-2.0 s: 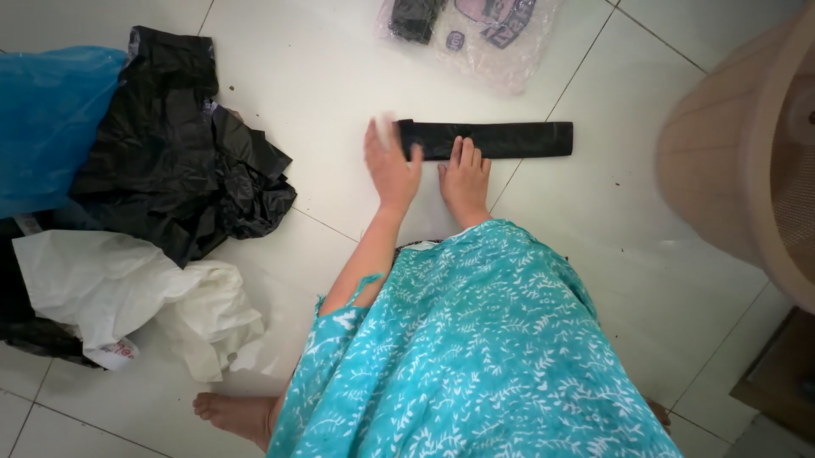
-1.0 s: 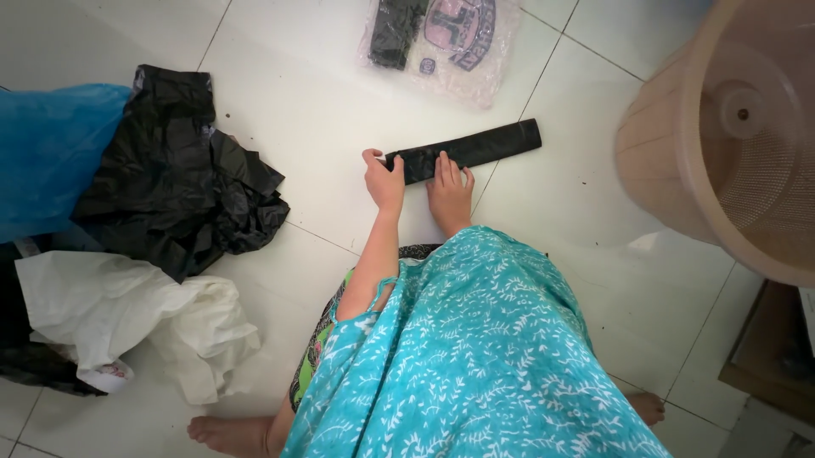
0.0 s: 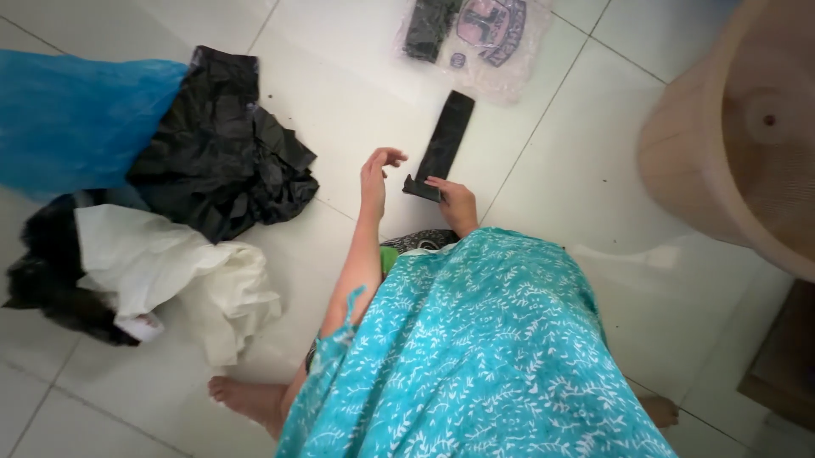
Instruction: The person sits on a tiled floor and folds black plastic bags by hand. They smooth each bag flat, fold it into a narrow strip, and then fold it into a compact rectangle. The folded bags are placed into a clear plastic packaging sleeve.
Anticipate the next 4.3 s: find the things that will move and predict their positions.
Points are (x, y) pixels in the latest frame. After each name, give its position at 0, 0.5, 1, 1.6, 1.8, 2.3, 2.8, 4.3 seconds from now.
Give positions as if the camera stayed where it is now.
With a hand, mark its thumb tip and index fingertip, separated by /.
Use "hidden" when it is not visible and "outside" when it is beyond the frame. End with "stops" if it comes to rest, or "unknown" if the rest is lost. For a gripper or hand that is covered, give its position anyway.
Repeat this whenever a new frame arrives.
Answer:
left hand: (384, 158)/(402, 161) (418, 168)/(422, 174) (430, 189)/(424, 171) (427, 172)/(421, 169) (427, 170)/(420, 168) (424, 166)/(419, 165) (437, 151)/(442, 122) (437, 141)/(422, 109)
right hand: (440, 197)/(428, 180) (443, 189)/(449, 193) (444, 185)/(452, 192) (448, 161)/(455, 169) (447, 158)/(450, 161) (448, 154)/(454, 159) (447, 154)/(451, 158) (438, 145)/(447, 140)

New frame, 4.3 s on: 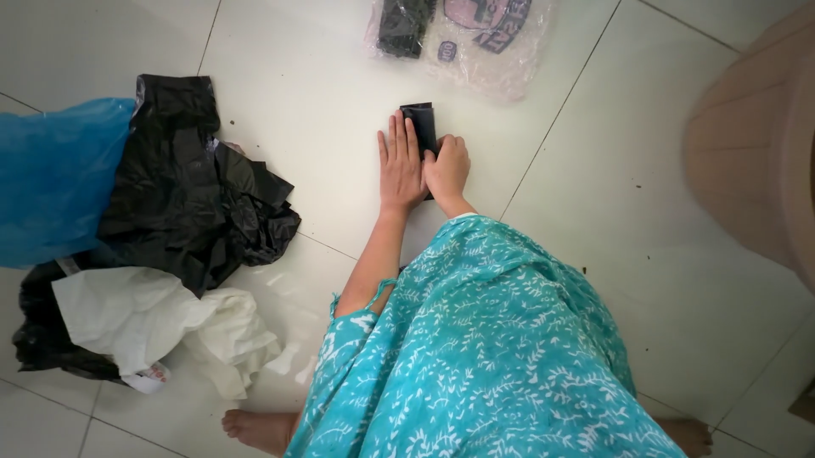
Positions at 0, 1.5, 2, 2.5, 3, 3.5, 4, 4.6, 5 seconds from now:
folded black plastic bag: (420, 146) (538, 153) (505, 230) (519, 184) (457, 135) (418, 134) (411, 140) (407, 139) hidden
clear printed plastic sleeve: (461, 31) (491, 79) (453, 162) (438, 161) (433, 152) (426, 144) (434, 154) (434, 151) (448, 141)
left hand: (426, 153)/(405, 118) (488, 187)/(493, 140) (476, 234)/(473, 197) (479, 226)/(481, 217) (483, 231)/(483, 220) (482, 227)/(484, 221) (489, 236)/(490, 225) (488, 231)/(490, 219) (486, 197)/(460, 151)
right hand: (429, 152)/(438, 146) (540, 173)/(542, 133) (511, 246)/(498, 215) (521, 193)/(516, 177) (473, 156)/(467, 142) (447, 141)/(441, 130) (445, 136)/(439, 126) (446, 138)/(442, 129) (545, 189)/(538, 191)

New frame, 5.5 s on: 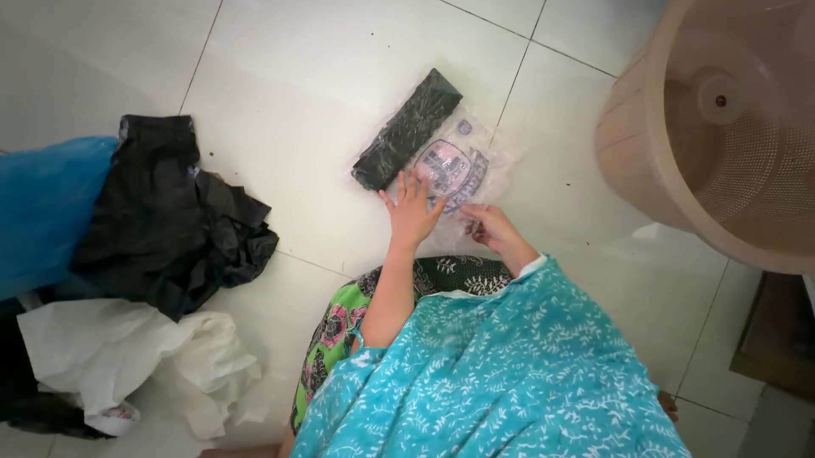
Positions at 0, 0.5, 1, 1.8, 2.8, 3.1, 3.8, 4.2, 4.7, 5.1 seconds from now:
clear printed plastic sleeve: (436, 162) (463, 80) (490, 61) stops
black plastic bag with handles: (153, 210) (153, 210) (153, 210) (174, 221) (202, 248) (144, 362) (392, 417) (539, 325) (416, 243) (403, 237)
left hand: (444, 199)/(424, 175) (442, 183)/(419, 158) (417, 188)/(398, 168) (258, 230)/(219, 218) (201, 281)/(200, 280) (199, 347)/(196, 337) (380, 452)/(360, 444) (348, 324)/(341, 318) (167, 294)/(156, 293) (213, 321)/(202, 333)
right hand: (466, 207)/(462, 209) (505, 116)/(505, 113) (544, 83)/(543, 88) (425, 236)/(415, 239) (438, 256)/(425, 258) (417, 327)/(403, 317) (452, 445)/(486, 440) (637, 340)/(660, 337) (609, 194)/(603, 186) (569, 219)/(568, 211)

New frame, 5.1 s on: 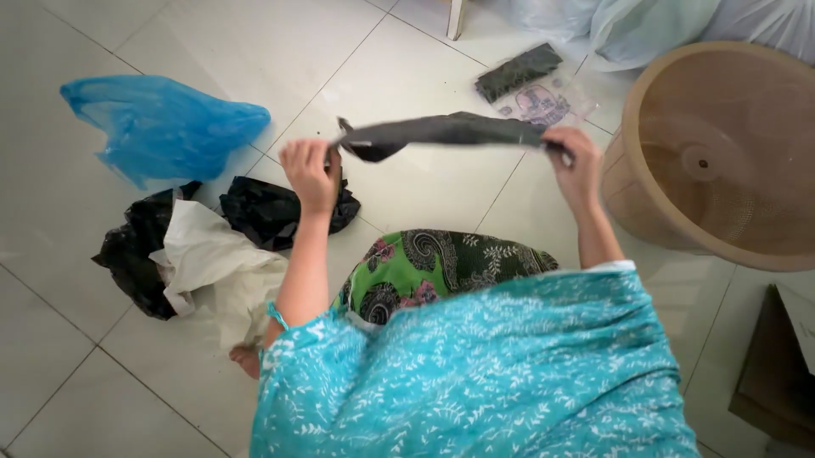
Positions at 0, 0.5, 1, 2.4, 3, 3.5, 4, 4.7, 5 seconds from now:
black plastic bag with handles: (446, 131) (442, 172) (443, 181) (442, 180) (444, 183) (439, 179) (444, 198) stops
left hand: (335, 145)/(328, 148) (362, 207)/(362, 201) (363, 220)/(364, 217) (424, 206)/(421, 182) (482, 221)/(493, 191) (470, 214)/(472, 186) (462, 215)/(460, 201) (398, 182)/(371, 174) (389, 189)/(372, 174)
right hand: (550, 149)/(547, 135) (521, 217)/(506, 195) (514, 223)/(506, 212) (512, 202)/(511, 191) (510, 158)/(507, 151) (511, 163)/(508, 158) (516, 202)/(511, 199) (515, 196)/(515, 193) (514, 184)/(522, 175)

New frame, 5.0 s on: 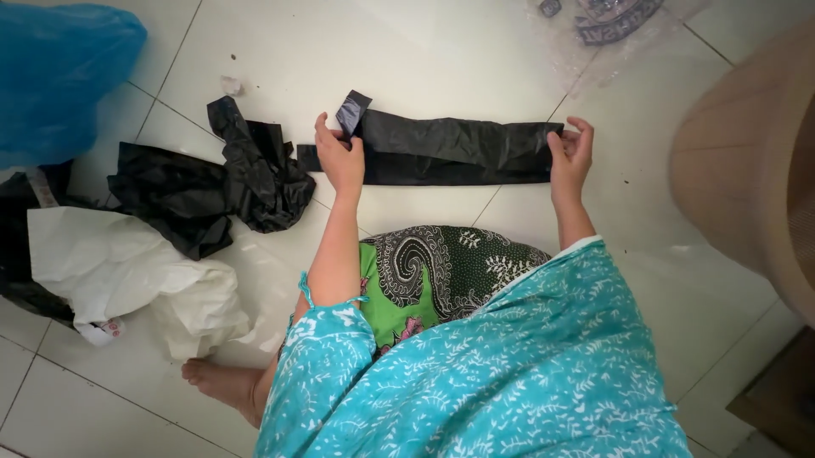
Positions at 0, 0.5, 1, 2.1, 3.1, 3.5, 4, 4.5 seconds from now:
left hand: (355, 138)/(323, 112) (329, 157)/(305, 140) (417, 158)/(409, 114) (415, 173)/(399, 124) (440, 204)/(448, 165) (425, 181)/(431, 163) (397, 171)/(402, 163) (371, 161)/(367, 148)
right hand: (551, 136)/(568, 120) (556, 126)/(567, 114) (559, 124)/(562, 119) (449, 157)/(461, 117) (520, 177)/(520, 172) (511, 171)/(512, 162) (536, 165)/(523, 153) (535, 147)/(539, 137)

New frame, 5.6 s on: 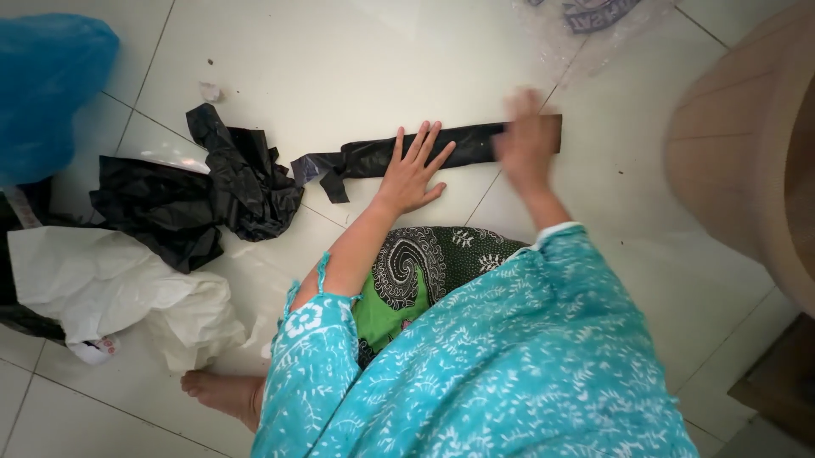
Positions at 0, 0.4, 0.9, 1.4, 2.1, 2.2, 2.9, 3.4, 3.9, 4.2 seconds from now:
black plastic bag with handles: (441, 148) (441, 148) (439, 152) (430, 157) (433, 162) (433, 162) (431, 165) (438, 160) (449, 156) (449, 157)
left hand: (445, 185)/(453, 141) (444, 185)/(452, 142) (436, 185)/(445, 144) (335, 179)/(300, 145) (320, 164)/(323, 161) (310, 170)/(315, 166) (325, 179)/(303, 161) (355, 184)/(330, 158) (349, 180)/(333, 166) (345, 179)/(341, 171)
right hand: (497, 141)/(510, 102) (504, 145)/(537, 114) (477, 166)/(488, 127) (485, 168)/(496, 130) (486, 175)/(497, 135) (487, 174)/(498, 134) (485, 172)/(495, 133) (380, 211)/(384, 165) (376, 201)/(386, 158) (375, 196)/(390, 154)

